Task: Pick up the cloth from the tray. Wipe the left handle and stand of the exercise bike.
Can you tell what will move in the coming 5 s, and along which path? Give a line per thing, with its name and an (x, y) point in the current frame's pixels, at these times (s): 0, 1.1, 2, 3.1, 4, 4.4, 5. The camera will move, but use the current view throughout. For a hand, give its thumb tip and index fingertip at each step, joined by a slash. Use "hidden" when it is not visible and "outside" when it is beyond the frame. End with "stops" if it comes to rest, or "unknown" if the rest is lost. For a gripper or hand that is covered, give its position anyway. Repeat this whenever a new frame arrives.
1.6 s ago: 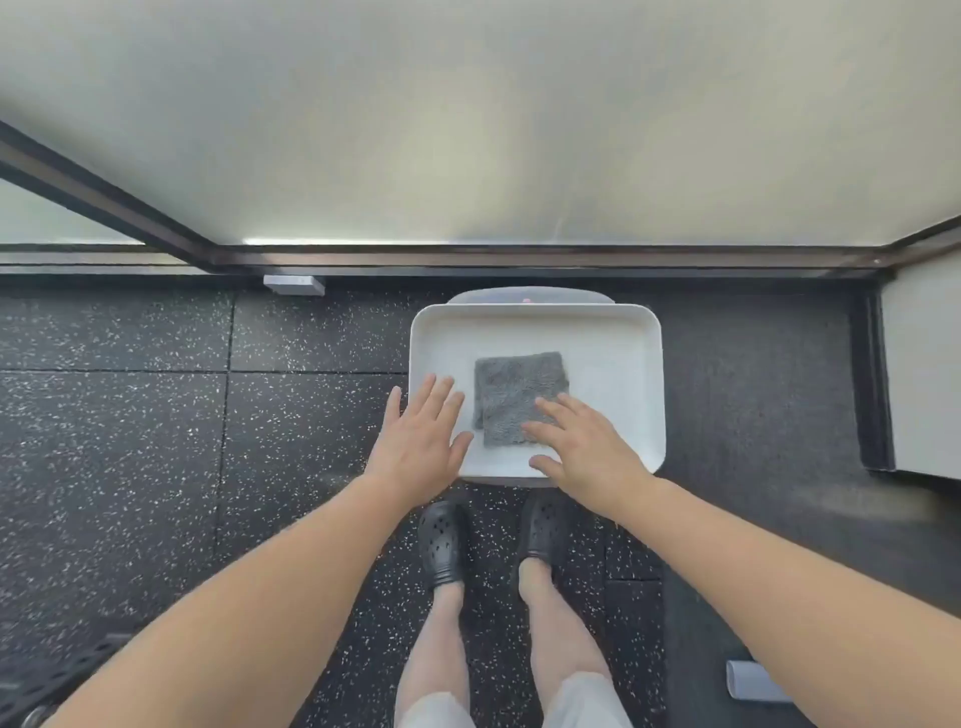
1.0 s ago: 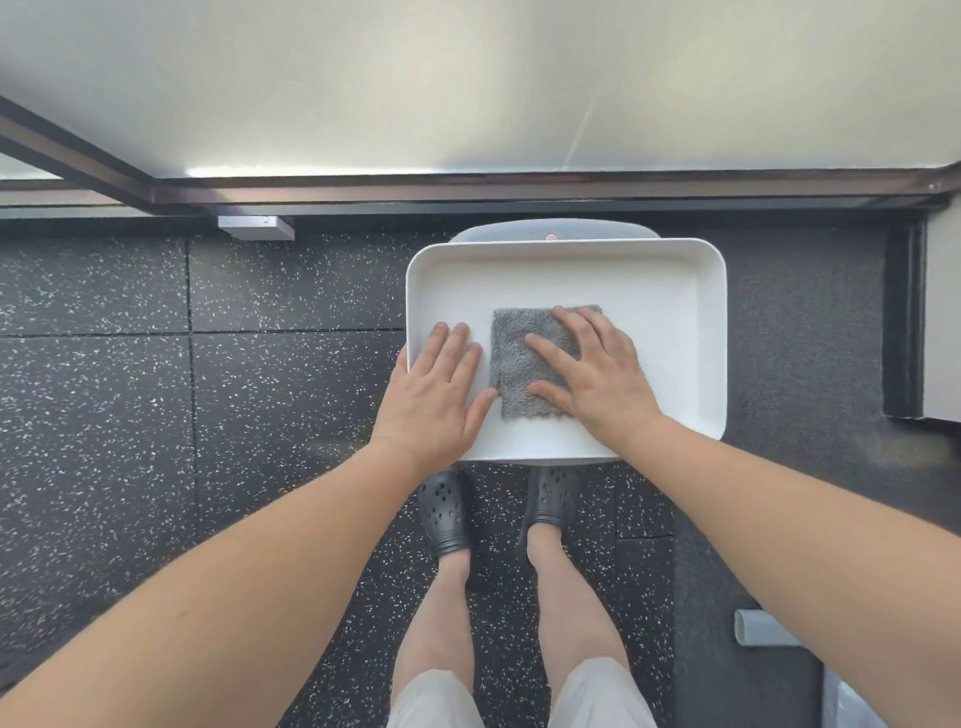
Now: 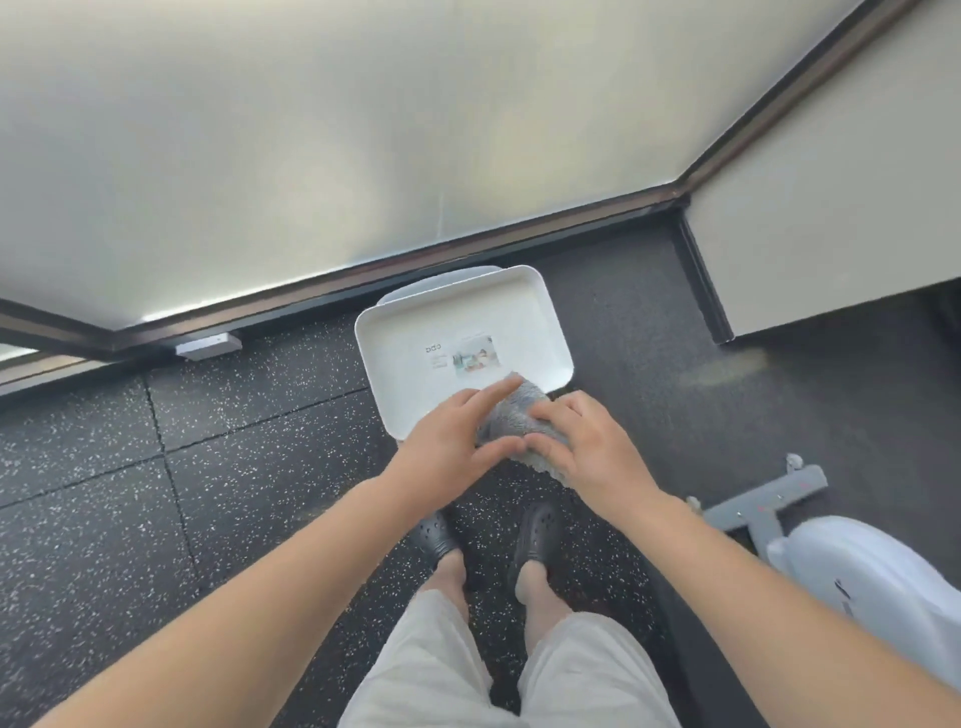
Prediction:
gray cleaning cloth: (520, 420) outside outside outside outside outside outside
left hand: (525, 437)/(518, 375) outside outside outside outside outside outside
right hand: (529, 438)/(531, 412) outside outside outside outside outside outside

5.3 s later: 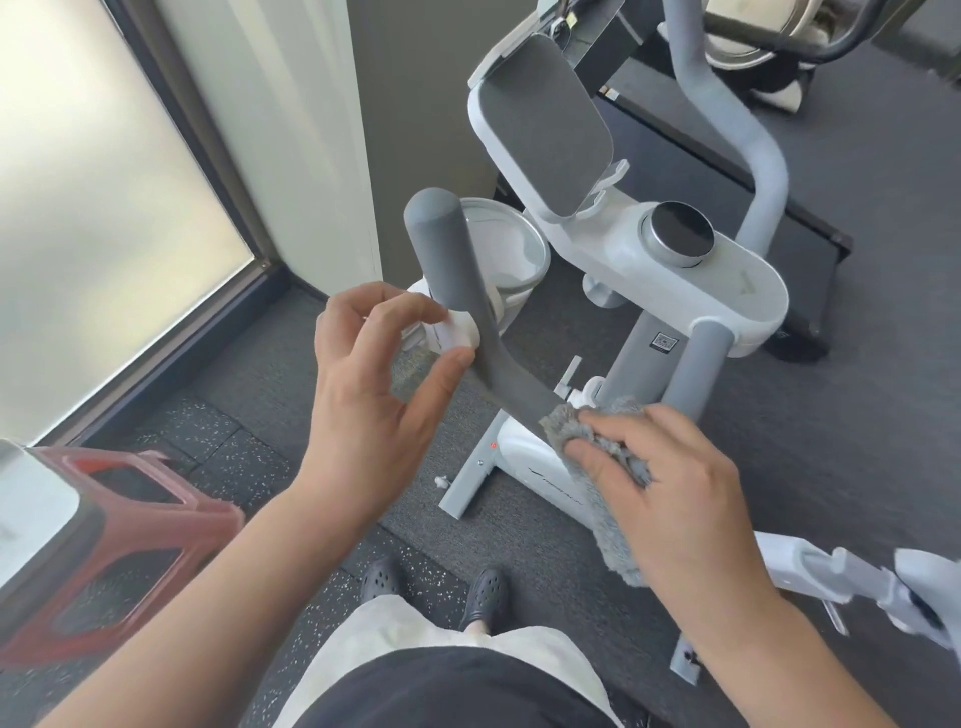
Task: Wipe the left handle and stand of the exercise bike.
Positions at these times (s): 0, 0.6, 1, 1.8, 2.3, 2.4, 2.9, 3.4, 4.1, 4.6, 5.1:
gray cleaning cloth: (601, 480) (585, 469) (596, 475) (581, 489) (674, 505) (689, 500) (725, 434) (711, 460) (709, 427) (711, 403) (743, 348)
left hand: (462, 352)/(442, 315) (457, 352)/(437, 314) (459, 354)/(437, 316) (459, 356)/(434, 319) (510, 423)/(476, 378) (551, 453)/(520, 411) (602, 467)/(565, 445) (603, 465)/(562, 445) (604, 466)/(575, 443) (609, 466)/(589, 442) (608, 464)/(591, 442)
right hand: (576, 446)/(582, 419) (564, 414)/(565, 396) (573, 404)/(570, 394) (563, 456)/(581, 433) (663, 475)/(672, 442) (677, 468)/(681, 435) (701, 410)/(688, 385) (674, 442)/(657, 419) (683, 408)/(667, 390) (685, 383)/(670, 364) (719, 318)/(707, 298)

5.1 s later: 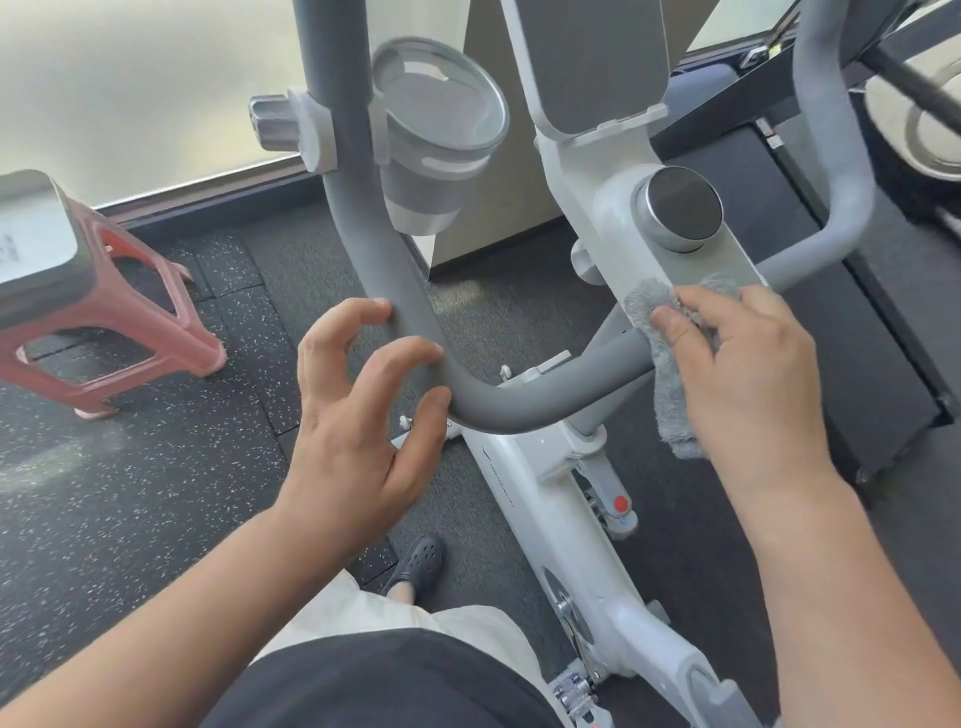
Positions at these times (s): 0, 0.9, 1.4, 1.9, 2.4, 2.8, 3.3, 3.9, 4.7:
gray cleaning cloth: (679, 360) (632, 409) (631, 409) (627, 411) (652, 387) (561, 438) (441, 445) (395, 416) (424, 423)
left hand: (439, 385)/(434, 353) (438, 388)/(433, 355) (437, 386)/(429, 354) (437, 387)/(429, 354) (427, 386)/(424, 348) (392, 381)/(404, 344) (371, 377)/(399, 338) (352, 339)/(382, 306) (349, 323)/(374, 295)
right hand: (664, 309)/(670, 290) (642, 382)/(667, 364) (656, 387)/(674, 370) (652, 392)/(667, 374) (686, 368)/(697, 357) (603, 423)/(620, 411) (485, 440)/(511, 450) (435, 410)/(461, 413) (445, 432)/(454, 392)

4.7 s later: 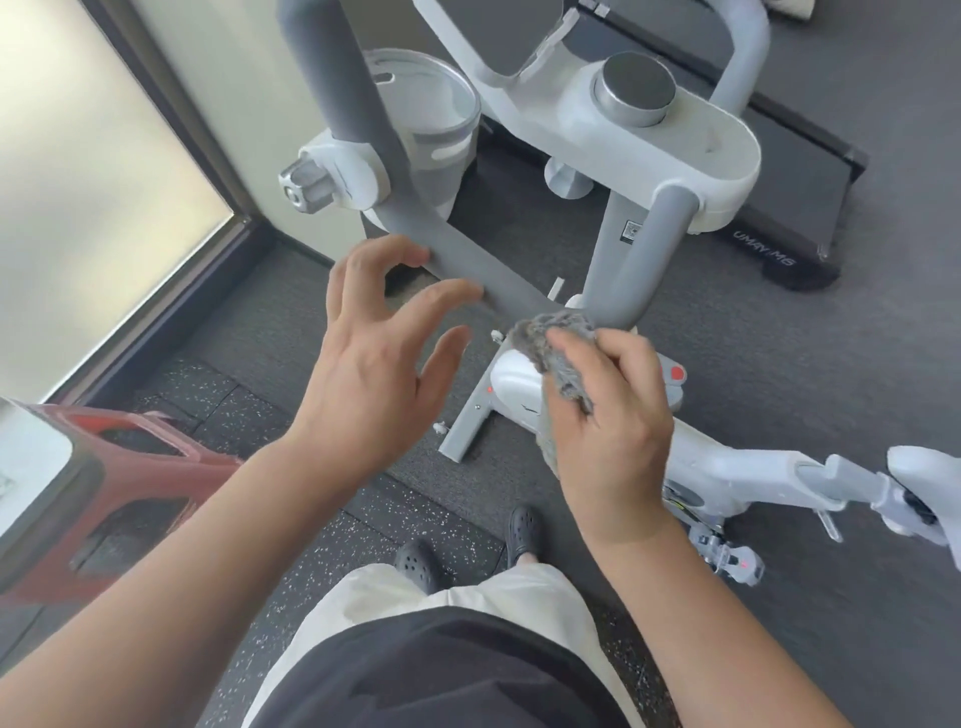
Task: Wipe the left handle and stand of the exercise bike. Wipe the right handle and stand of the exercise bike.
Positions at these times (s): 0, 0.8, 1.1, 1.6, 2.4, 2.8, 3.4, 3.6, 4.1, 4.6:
gray cleaning cloth: (553, 368) (544, 343) (469, 308) (494, 319) (684, 317) (623, 309) (617, 505) (601, 578) outside outside
left hand: (449, 323)/(458, 287) (365, 186)/(343, 208) (369, 188)/(349, 213) (382, 206)/(352, 212) (523, 302)/(455, 246) (532, 306)/(459, 242) (512, 450)/(472, 376) (494, 530)/(482, 463) (590, 654)/(606, 595) outside
right hand: (570, 366)/(567, 327) (543, 352)/(534, 307) (477, 315)/(459, 267) (490, 317)/(478, 275) (611, 307)/(592, 303) (565, 286)/(543, 285) (599, 483)/(608, 424) (598, 549)/(600, 517) outside outside

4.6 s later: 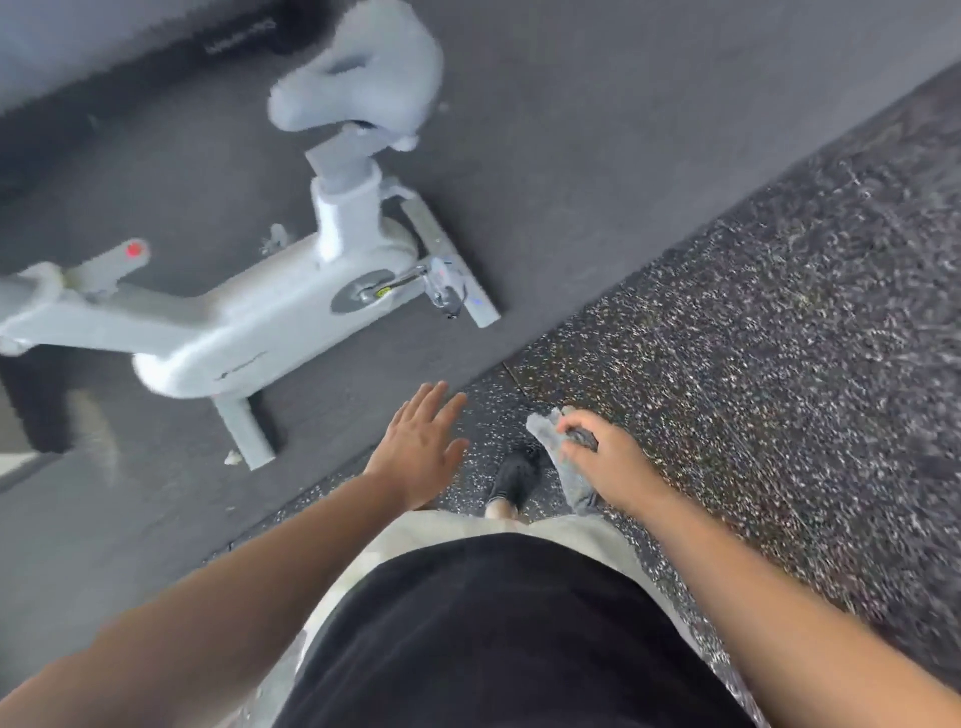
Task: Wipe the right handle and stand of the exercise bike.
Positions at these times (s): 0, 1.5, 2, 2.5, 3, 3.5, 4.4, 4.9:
gray cleaning cloth: (568, 456) outside outside outside outside outside outside outside
left hand: (464, 437)/(459, 390) outside outside outside outside outside outside outside
right hand: (563, 443)/(555, 436) outside outside outside outside outside outside outside

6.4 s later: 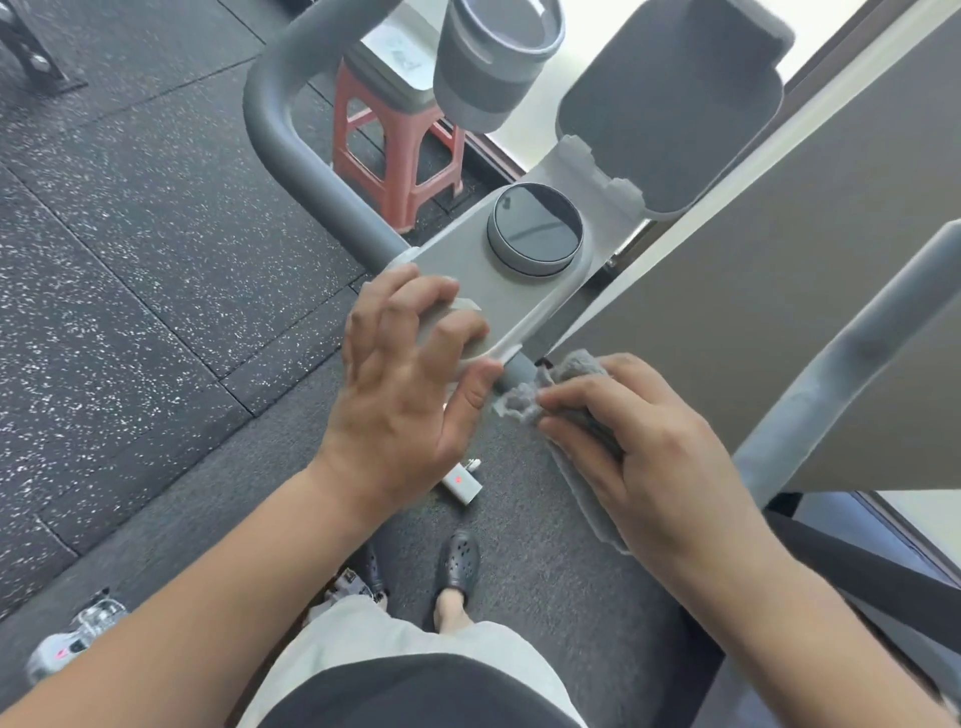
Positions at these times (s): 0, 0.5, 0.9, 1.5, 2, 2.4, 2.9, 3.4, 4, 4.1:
gray cleaning cloth: (571, 428) (601, 451) (578, 416) (619, 469) (619, 444) (613, 435) (631, 452) (582, 451) (698, 558) (707, 561)
left hand: (489, 353)/(474, 329) (505, 333)/(495, 312) (503, 335)/(494, 310) (492, 345)/(491, 315) (490, 348)/(491, 313) (490, 347)/(490, 312) (490, 342)/(490, 310) (490, 351)/(488, 311) (528, 405)/(514, 359) (549, 426)/(533, 383)
right hand: (545, 423)/(546, 407) (576, 441)/(580, 431) (548, 397)/(554, 378) (588, 444)/(584, 422) (570, 399)/(578, 401) (567, 385)/(571, 389) (580, 414)/(586, 408) (539, 441)/(550, 409) (661, 544)/(660, 506) (674, 548)/(668, 509)

